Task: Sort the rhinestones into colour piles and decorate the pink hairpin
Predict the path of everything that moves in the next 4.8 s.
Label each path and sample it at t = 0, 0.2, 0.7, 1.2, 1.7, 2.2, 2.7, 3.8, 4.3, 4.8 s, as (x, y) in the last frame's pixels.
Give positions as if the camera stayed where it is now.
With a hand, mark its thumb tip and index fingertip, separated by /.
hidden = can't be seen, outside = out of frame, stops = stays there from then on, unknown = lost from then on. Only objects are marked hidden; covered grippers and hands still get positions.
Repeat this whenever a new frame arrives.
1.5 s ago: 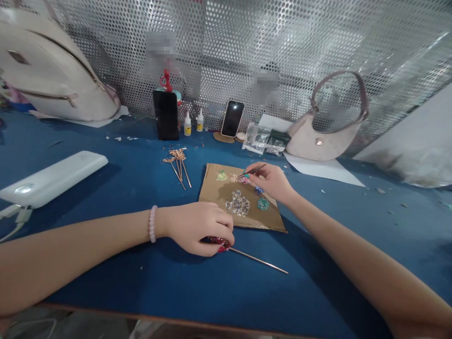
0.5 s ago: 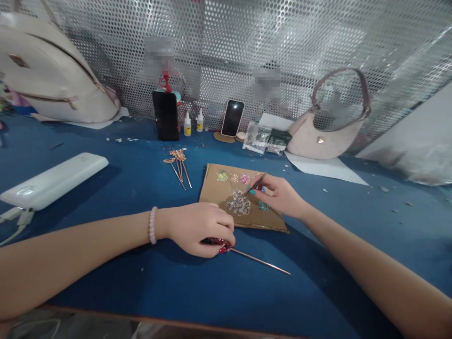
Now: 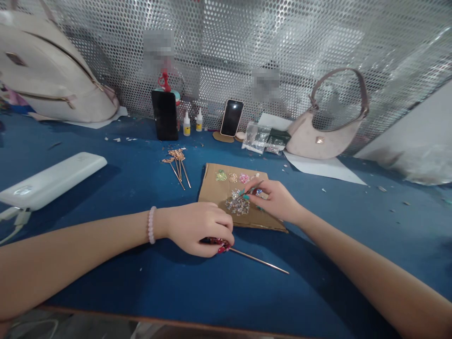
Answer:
left hand: (221, 245)/(230, 248) (221, 246)/(230, 249) (220, 246)/(229, 250) (221, 245)/(231, 250) (222, 249)/(231, 248) (208, 242)/(219, 241) stops

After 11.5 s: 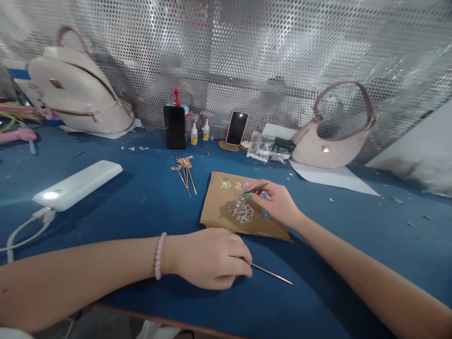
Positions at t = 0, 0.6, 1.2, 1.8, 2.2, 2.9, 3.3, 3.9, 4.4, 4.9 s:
metal tweezers: (254, 189) (258, 195) (253, 201) (252, 202) (252, 201) (252, 201) (252, 180) (251, 196) (251, 200) (251, 201)
right hand: (252, 194)/(248, 194) (254, 202)/(250, 200) (251, 207)/(246, 208) (250, 208)/(245, 209) (249, 207)/(245, 209) (250, 207)/(247, 209) (251, 184)/(248, 184) (249, 202)/(245, 203) (249, 206)/(245, 208) (249, 206)/(245, 208)

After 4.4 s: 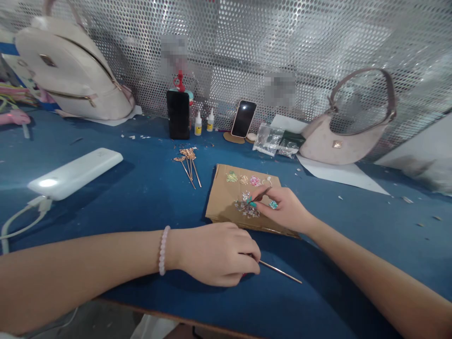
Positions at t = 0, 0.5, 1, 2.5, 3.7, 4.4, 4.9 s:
metal tweezers: (259, 195) (259, 196) (259, 196) (261, 184) (262, 200) (263, 198) (261, 174)
right hand: (257, 201)/(252, 203) (257, 201)/(252, 203) (256, 201)/(252, 204) (259, 190)/(255, 189) (261, 207)/(257, 209) (260, 204)/(257, 206) (258, 180)/(257, 179)

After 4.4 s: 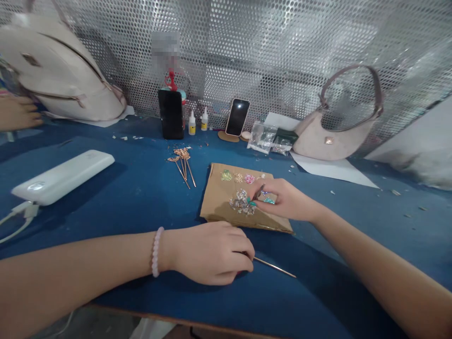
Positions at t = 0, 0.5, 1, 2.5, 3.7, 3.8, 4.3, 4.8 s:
metal tweezers: (256, 195) (255, 172) (255, 173) (273, 196) stops
left hand: (240, 267)/(248, 272) (241, 268)/(249, 273) (241, 268)/(249, 274) (219, 196)/(233, 198) (216, 192)/(225, 184) stops
right hand: (254, 201)/(251, 203) (252, 178)/(251, 177) (254, 178)/(251, 178) (269, 199)/(268, 198) stops

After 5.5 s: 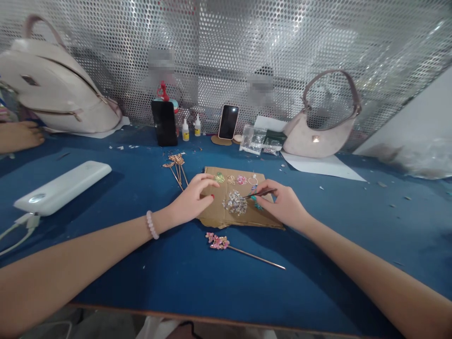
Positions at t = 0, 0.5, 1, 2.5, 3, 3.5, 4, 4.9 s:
metal tweezers: (260, 193) (259, 194) (260, 196) (265, 201) stops
right hand: (258, 197)/(257, 196) (257, 197)/(256, 196) (258, 199)/(258, 197) (263, 206)/(260, 205) (262, 204)/(258, 203) stops

